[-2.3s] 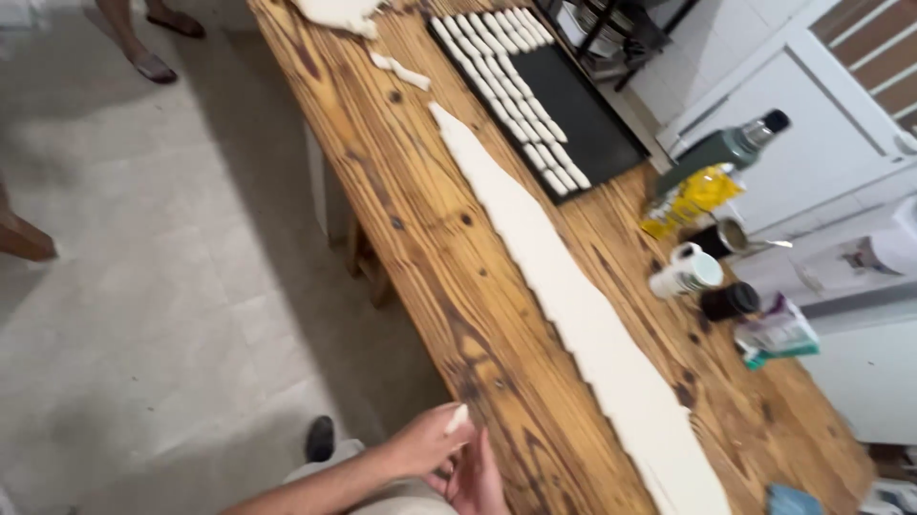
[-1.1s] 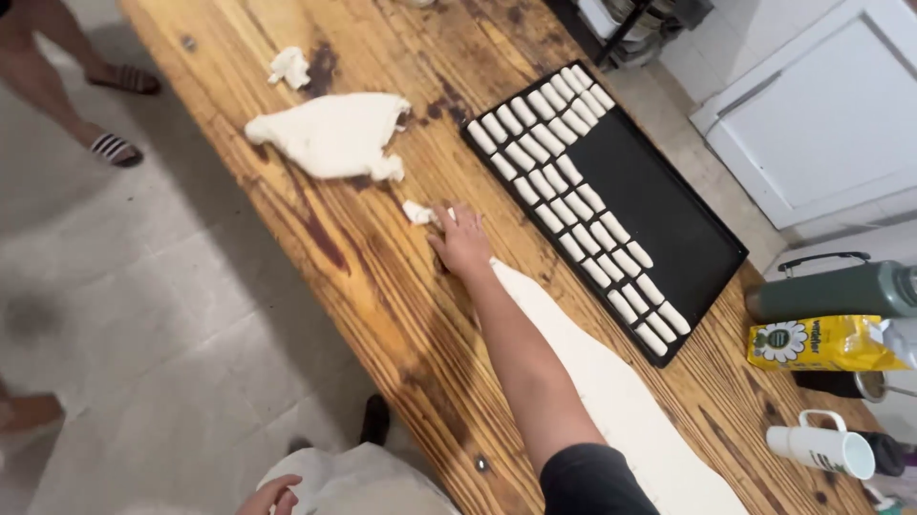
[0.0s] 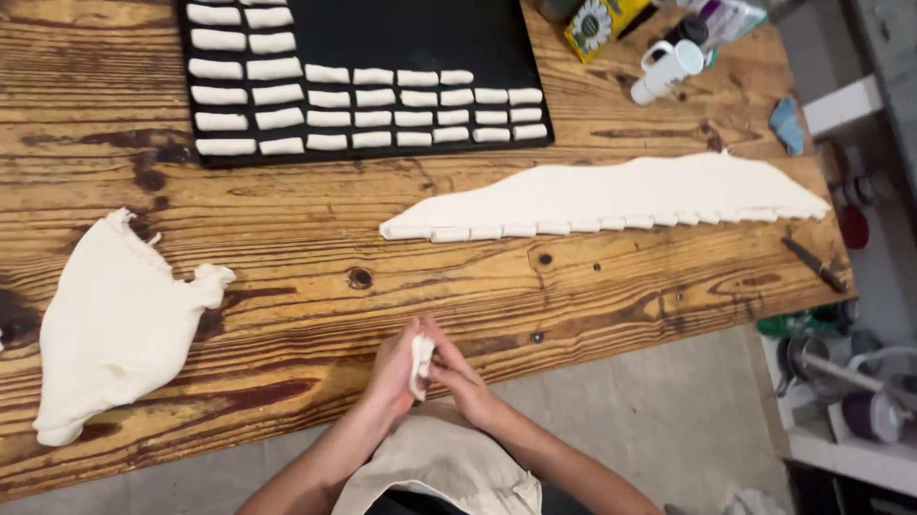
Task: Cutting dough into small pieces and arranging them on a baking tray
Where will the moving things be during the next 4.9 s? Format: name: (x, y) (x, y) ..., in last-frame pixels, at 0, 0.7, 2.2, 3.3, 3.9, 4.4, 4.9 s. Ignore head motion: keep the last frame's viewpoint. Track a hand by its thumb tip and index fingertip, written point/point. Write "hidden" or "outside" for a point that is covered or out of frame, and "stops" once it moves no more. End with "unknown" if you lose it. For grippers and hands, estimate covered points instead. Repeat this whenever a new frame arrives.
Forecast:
lumpy dough scrap: (421, 365) (572, 291) (588, 94) stops
small dough roll: (408, 232) (408, 232) (363, 303) (358, 316) (358, 301) stops
small dough roll: (450, 235) (450, 235) (443, 285) (490, 307) (508, 236) (502, 263) (503, 297)
left hand: (418, 318)/(428, 333) (573, 302)/(564, 258) (367, 310)/(369, 291) (361, 327)/(356, 313) (525, 244)/(498, 220) (509, 259)/(500, 244) (522, 295)/(509, 277)
right hand: (432, 365)/(428, 324) (566, 252)/(552, 264) (448, 284)/(438, 270) (494, 305)/(482, 295) (514, 231)/(502, 219) (514, 273)/(510, 246) (516, 299)/(516, 273)

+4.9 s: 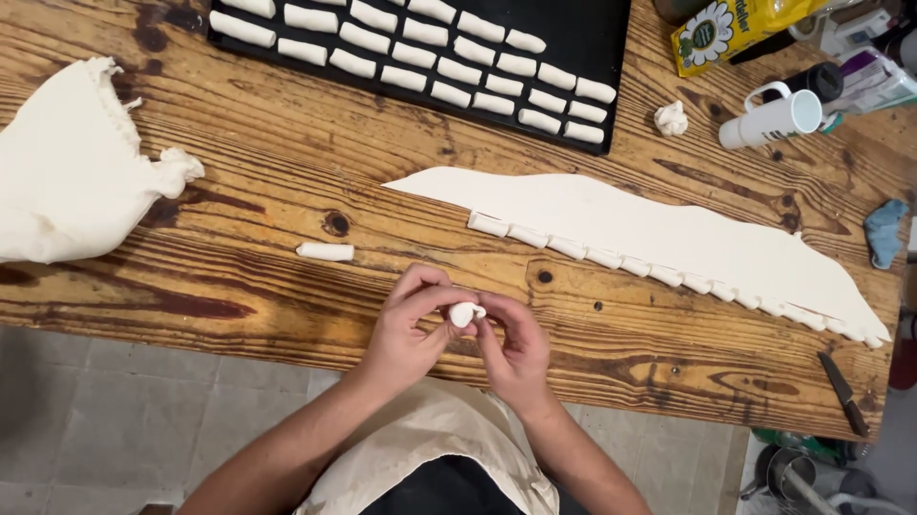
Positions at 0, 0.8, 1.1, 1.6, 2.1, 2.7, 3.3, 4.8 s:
small dough roll: (325, 252) (325, 252) (325, 252) (325, 252) (325, 252) (322, 220) (366, 209) (565, 56)
small dough roll: (464, 313) (443, 315) (452, 312) (423, 297) hidden hidden (471, 271) (602, 68)
left hand: (477, 323)/(472, 296) (449, 322)/(437, 295) (448, 317)/(447, 296) (421, 306)/(420, 293) (430, 256)/(425, 218) (370, 217)/(354, 176) (370, 210)/(376, 196) (501, 223)/(513, 193)
right hand: (479, 320)/(489, 292) (449, 328)/(454, 302) (447, 323)/(464, 292) (433, 304)/(428, 290) (429, 271)/(429, 231) (387, 277)/(388, 236) (467, 275)/(470, 257) (547, 239)/(555, 213)

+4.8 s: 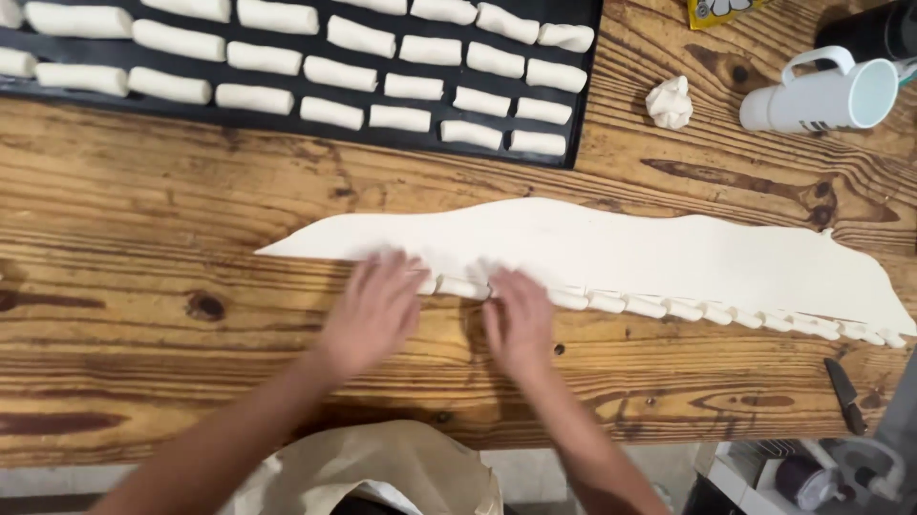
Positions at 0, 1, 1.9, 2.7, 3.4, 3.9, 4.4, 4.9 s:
small dough roll: (418, 283) hidden (193, 57) outside outside stops
small dough roll: (464, 288) hidden (385, 135) outside stops
small dough roll: (516, 301) (516, 301) hidden hidden (534, 280) (357, 376) (345, 291) (332, 193)
small dough roll: (567, 299) (567, 299) hidden hidden (572, 286) (485, 370) (499, 307) (515, 234)
left hand: (417, 295)/(430, 258) (300, 377)/(292, 343) (198, 96)/(187, 45) outside (535, 299)/(550, 274) (376, 391)/(381, 364) (396, 326)/(394, 283) (333, 204)/(336, 177)
right hand: (486, 301)/(494, 268) (402, 383)/(398, 354) (375, 151)/(380, 117) outside (560, 301)/(569, 275) (466, 389)/(484, 359) (467, 341)/(476, 299) (515, 248)/(514, 217)

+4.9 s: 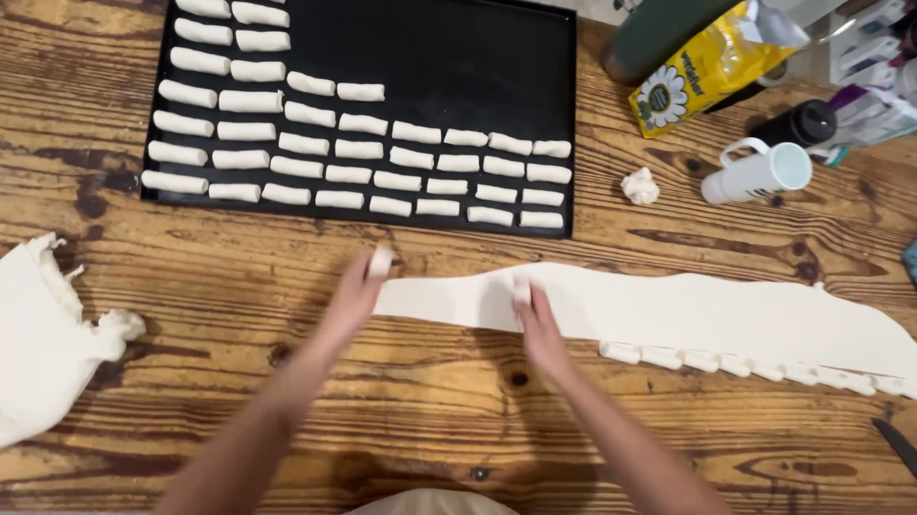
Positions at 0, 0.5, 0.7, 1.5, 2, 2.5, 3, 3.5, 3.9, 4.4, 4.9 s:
small dough roll: (380, 263) (416, 111) (419, 117) (408, 108) stops
small dough roll: (521, 290) (455, 115) (456, 116) (464, 119) stops
small dough roll: (620, 352) (621, 353) (621, 354) (621, 356) (442, 407) (429, 396) (416, 384) (402, 371) (510, 138) (514, 132) (513, 131)
small dough roll: (662, 358) (662, 358) (662, 358) (668, 360) (483, 415) (501, 428) (521, 417) (541, 407) (560, 149) (544, 132) (556, 136)
left hand: (380, 270)/(382, 254) (398, 109)/(418, 103) (399, 114)/(415, 113) (410, 420)/(416, 402) (455, 432)/(452, 393) (438, 439)/(441, 406) (469, 376)/(464, 332) (406, 377)/(412, 382) (510, 155)/(519, 133) (505, 137)/(512, 126) (434, 392)/(446, 382)
right hand: (522, 298)/(520, 278) (456, 119)/(451, 106) (457, 121)/(451, 107) (626, 368)/(630, 338) (456, 432)/(456, 403) (490, 446)/(498, 419) (488, 410)/(507, 369) (541, 412)/(535, 397) (570, 153)/(571, 142) (552, 139)/(553, 122) (692, 388)/(705, 365)

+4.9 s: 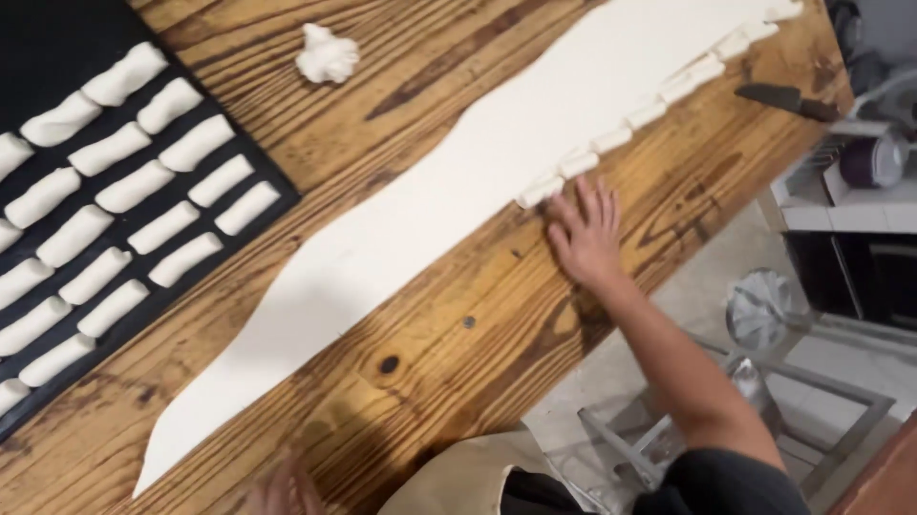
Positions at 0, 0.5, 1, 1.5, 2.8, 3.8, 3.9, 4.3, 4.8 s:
small dough roll: (540, 192) (461, 336) (401, 400) (357, 476) outside outside stops
small dough roll: (577, 164) (497, 274) (418, 381) (465, 405) outside outside stops
small dough roll: (612, 139) (612, 139) (612, 139) (612, 139) (612, 139) (612, 139) (612, 139) (614, 144) (514, 291)
small dough roll: (646, 113) (646, 113) (646, 113) (646, 113) hidden hidden hidden (652, 118) (561, 230)
left hand: (297, 467)/(300, 450) (364, 460)/(340, 439) (407, 413)/(391, 397) (358, 479)/(343, 456) outside (265, 499)/(263, 474) (333, 497)/(333, 475) (410, 419)/(395, 399) (522, 358)/(488, 331)
right hand: (543, 228)/(543, 191) (455, 320)/(456, 328) (435, 383)/(412, 382) (455, 420)/(437, 408) outside (433, 373)/(426, 342) (515, 340)/(519, 305) (627, 167)/(632, 126) (543, 289)/(547, 290)

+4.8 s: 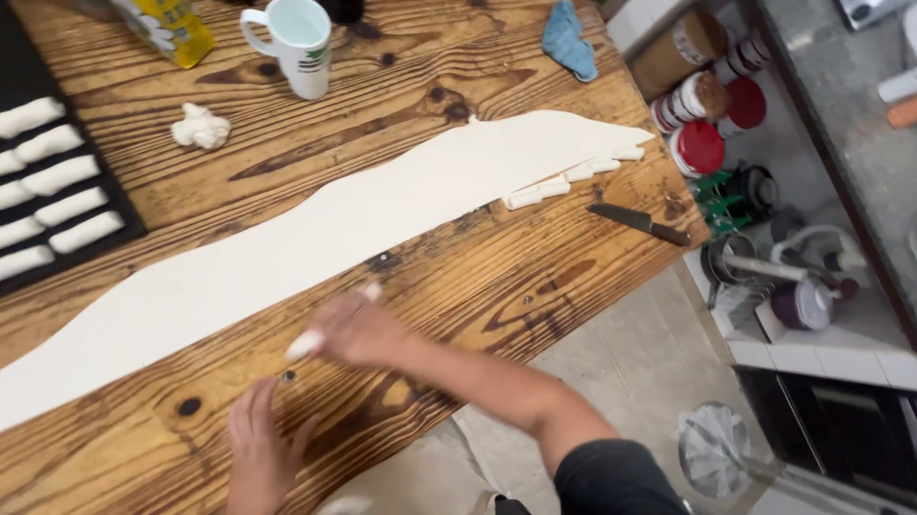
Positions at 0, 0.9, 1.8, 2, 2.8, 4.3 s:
small dough roll: (305, 345) (121, 494) (74, 495) (12, 436) outside hidden
small dough roll: (367, 295) (207, 438) (167, 431) (140, 354) outside hidden
small dough roll: (524, 197) (524, 197) (524, 197) (524, 197) hidden (445, 210)
left hand: (313, 420)/(272, 383) (164, 503)/(160, 480) (84, 504)/(77, 474) (10, 449)/(8, 426) outside (255, 381)/(208, 345)
right hand: (321, 342)/(326, 345) (260, 421)/(238, 414) (227, 408)/(219, 385) (199, 334)/(210, 338) outside (440, 224)/(448, 206)

